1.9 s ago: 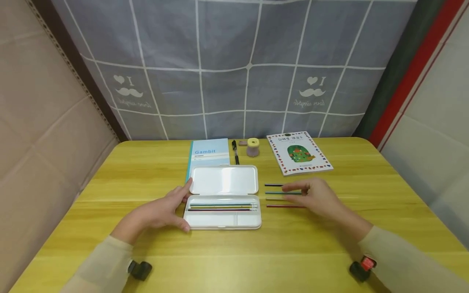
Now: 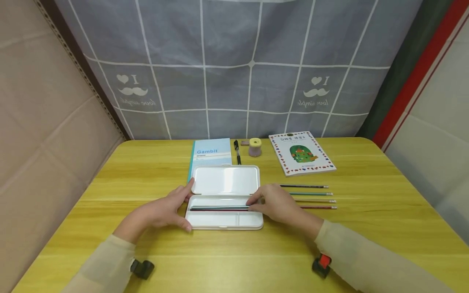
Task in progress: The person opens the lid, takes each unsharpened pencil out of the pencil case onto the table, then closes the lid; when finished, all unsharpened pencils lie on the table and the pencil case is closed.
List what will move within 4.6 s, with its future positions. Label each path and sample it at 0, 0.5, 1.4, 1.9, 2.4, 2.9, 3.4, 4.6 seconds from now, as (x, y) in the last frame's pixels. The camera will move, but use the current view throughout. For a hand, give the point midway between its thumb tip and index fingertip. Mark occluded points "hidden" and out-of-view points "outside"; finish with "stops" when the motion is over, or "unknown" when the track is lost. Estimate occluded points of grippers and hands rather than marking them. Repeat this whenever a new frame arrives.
teal pencil: (224, 207) (224, 203) (253, 208) (273, 209) (287, 209) (299, 211) (302, 213) (302, 213)
right hand: (248, 208) (249, 207) (278, 210) (299, 212) (313, 214) (326, 215) (328, 217) (309, 205)

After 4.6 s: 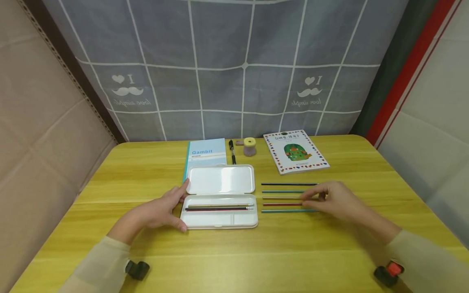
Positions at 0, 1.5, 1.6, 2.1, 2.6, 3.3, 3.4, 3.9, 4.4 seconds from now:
yellow pencil: (221, 205) (221, 205) (221, 205) (221, 205) (221, 205) (219, 202) (220, 202) (230, 197) (250, 199)
right hand: (303, 203) (244, 205) (243, 205) (241, 206) (241, 207) (242, 204) (244, 204) (255, 199) (272, 201)

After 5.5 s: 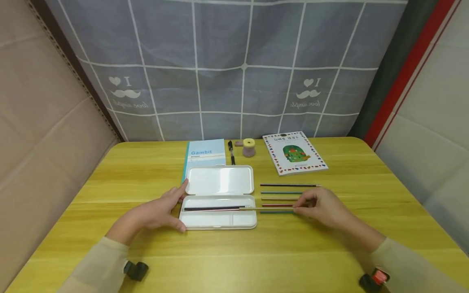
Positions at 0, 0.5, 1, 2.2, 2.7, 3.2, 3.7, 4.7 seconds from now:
yellow pencil: (273, 209) (285, 212) (293, 215) stops
right hand: (296, 211) (308, 215) (316, 218) (311, 212) (288, 197) (260, 196) (238, 205) (239, 209)

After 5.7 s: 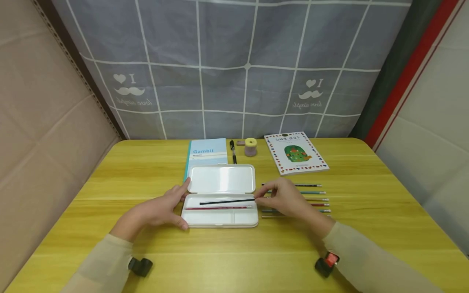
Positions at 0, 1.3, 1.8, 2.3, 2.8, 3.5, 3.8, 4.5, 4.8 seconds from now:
black pencil: (232, 201) (265, 211) (279, 216) (288, 219) (295, 219) (299, 222) stops
right hand: (255, 202) (290, 213) (302, 218) (310, 222) (320, 222) (321, 227) (321, 226) (298, 206) (266, 200)

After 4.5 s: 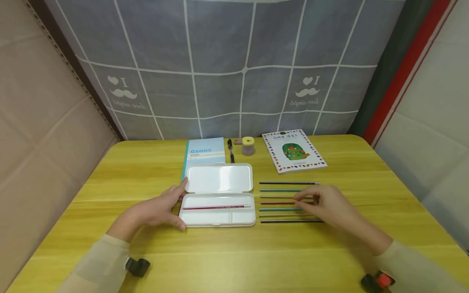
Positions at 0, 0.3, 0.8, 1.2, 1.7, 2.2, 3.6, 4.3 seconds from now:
red pencil: (216, 208) (216, 208) (216, 208) (216, 208) (215, 207) (216, 206) (269, 185) (289, 185)
right hand: (295, 204) (263, 199) (239, 202) (237, 205) (236, 206) (236, 207) (294, 186) (312, 186)

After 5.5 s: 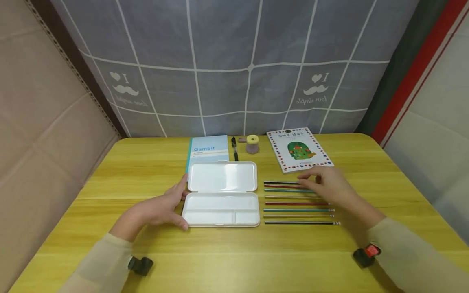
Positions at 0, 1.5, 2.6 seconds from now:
white pencil case with hinged lid: (221, 194) (221, 198) (220, 209)
right hand: (300, 181) (256, 181) (251, 226)

